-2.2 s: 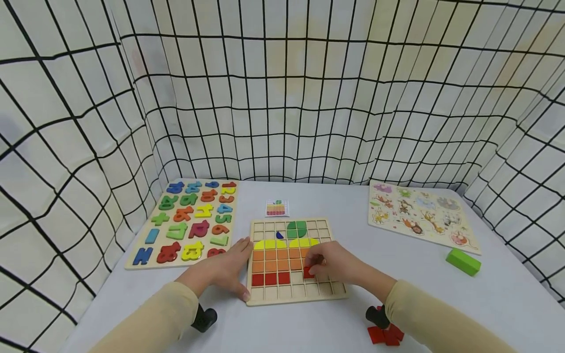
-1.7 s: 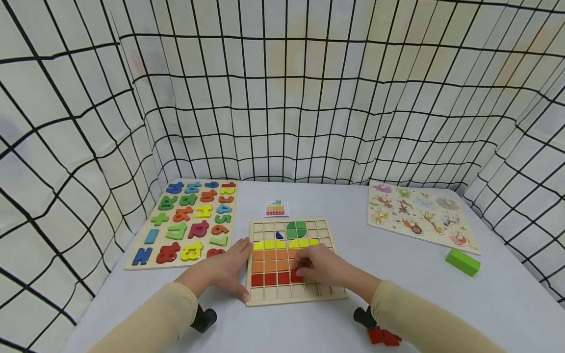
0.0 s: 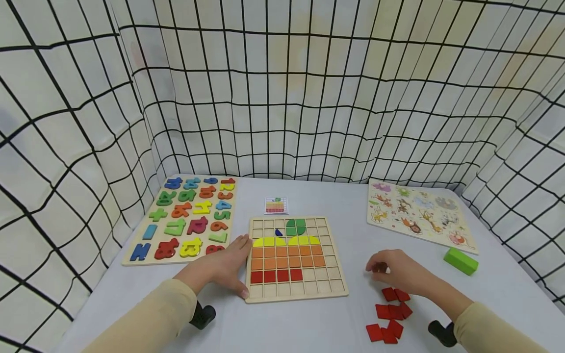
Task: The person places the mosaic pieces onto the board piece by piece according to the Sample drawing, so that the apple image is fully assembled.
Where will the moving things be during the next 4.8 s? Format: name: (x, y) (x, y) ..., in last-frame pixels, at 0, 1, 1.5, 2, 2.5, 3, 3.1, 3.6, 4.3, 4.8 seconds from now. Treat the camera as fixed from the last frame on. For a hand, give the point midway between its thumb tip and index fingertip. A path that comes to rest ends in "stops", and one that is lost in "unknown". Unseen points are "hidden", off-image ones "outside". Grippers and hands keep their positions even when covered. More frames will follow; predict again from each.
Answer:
red square tile: (389, 294) (388, 292) (352, 278) (313, 272) stops
red square tile: (403, 295) (403, 295) (403, 295) (403, 295) (403, 295) (403, 295) (403, 295) (403, 295) (398, 287) (340, 268)
right hand: (356, 275) (372, 293) (339, 275) (301, 268) (296, 270) (301, 267) (309, 266) (376, 282) (382, 286) (330, 265)

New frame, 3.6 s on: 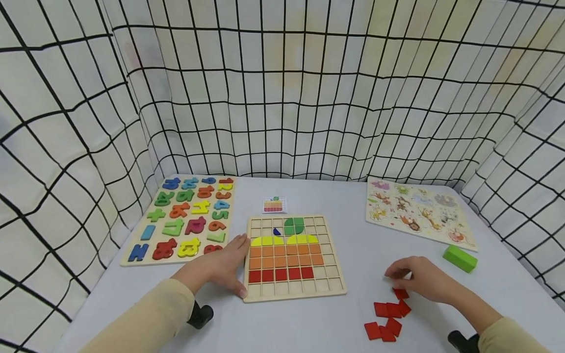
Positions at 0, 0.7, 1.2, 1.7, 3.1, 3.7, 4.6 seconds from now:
red square tile: (401, 293) (396, 285) (338, 267) (320, 271) stops
red quarter-circle tile: (387, 334) (387, 334) (387, 334) (387, 334) (387, 334) (385, 332) (306, 279)
right hand: (374, 280) (381, 284) (328, 264) (309, 267) (357, 295) (369, 337) (291, 282)

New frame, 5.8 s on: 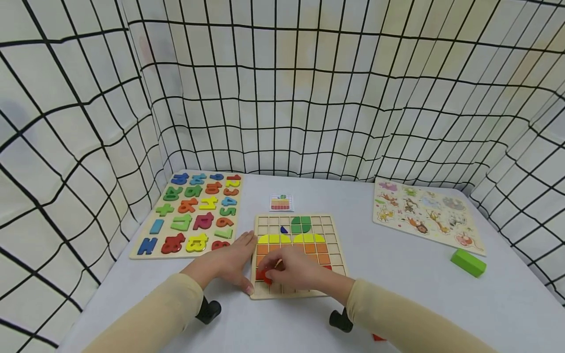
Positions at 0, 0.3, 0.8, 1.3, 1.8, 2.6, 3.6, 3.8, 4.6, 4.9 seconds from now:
red square tile: hidden hidden hidden hidden hidden hidden (386, 310) (386, 310) (304, 276) (284, 280)
right hand: (252, 273) (250, 272) (250, 277) (247, 281) (247, 283) (257, 283) (368, 309) (369, 310) (292, 273) (273, 277)

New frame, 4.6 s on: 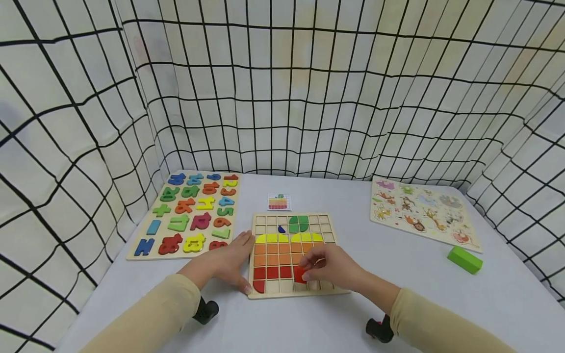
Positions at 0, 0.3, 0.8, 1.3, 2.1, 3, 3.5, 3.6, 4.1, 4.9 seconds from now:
red square tile: (301, 276) (282, 279) (273, 285) stops
red square tile: hidden hidden hidden hidden hidden (397, 309) (362, 286) (346, 281) (290, 283) (287, 285)
right hand: (290, 272) (271, 276) (261, 283) (252, 288) (310, 283) (381, 309) (347, 285) (333, 280) (281, 278) (281, 279)

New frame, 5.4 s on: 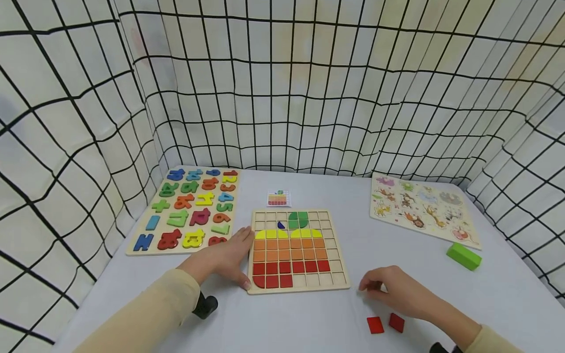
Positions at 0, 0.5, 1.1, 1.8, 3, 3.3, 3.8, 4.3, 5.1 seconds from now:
red square tile: (375, 325) (374, 325) (317, 285) (300, 281) stops
red square tile: (396, 323) (396, 323) (396, 323) (396, 323) (396, 323) (395, 321) (367, 303) (320, 276) (313, 279)
right hand: (349, 295) (359, 327) (307, 285) (288, 276) (373, 311) (380, 324) (351, 302) (310, 272) (302, 275)

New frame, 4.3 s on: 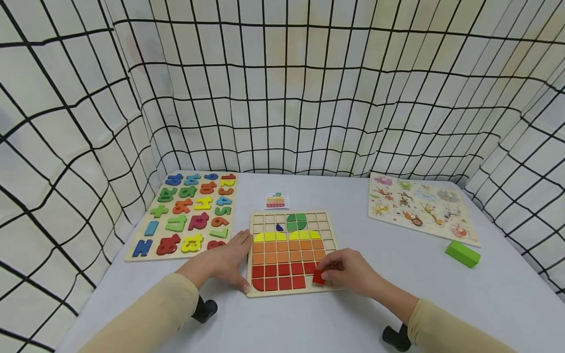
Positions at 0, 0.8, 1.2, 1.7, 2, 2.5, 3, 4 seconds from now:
red quarter-circle tile: hidden hidden (406, 303) (405, 298) (402, 299) (376, 280) (328, 275) (324, 279)
right hand: (309, 273) (301, 277) (337, 265) (390, 297) (386, 302) (361, 280) (319, 274) (318, 277)

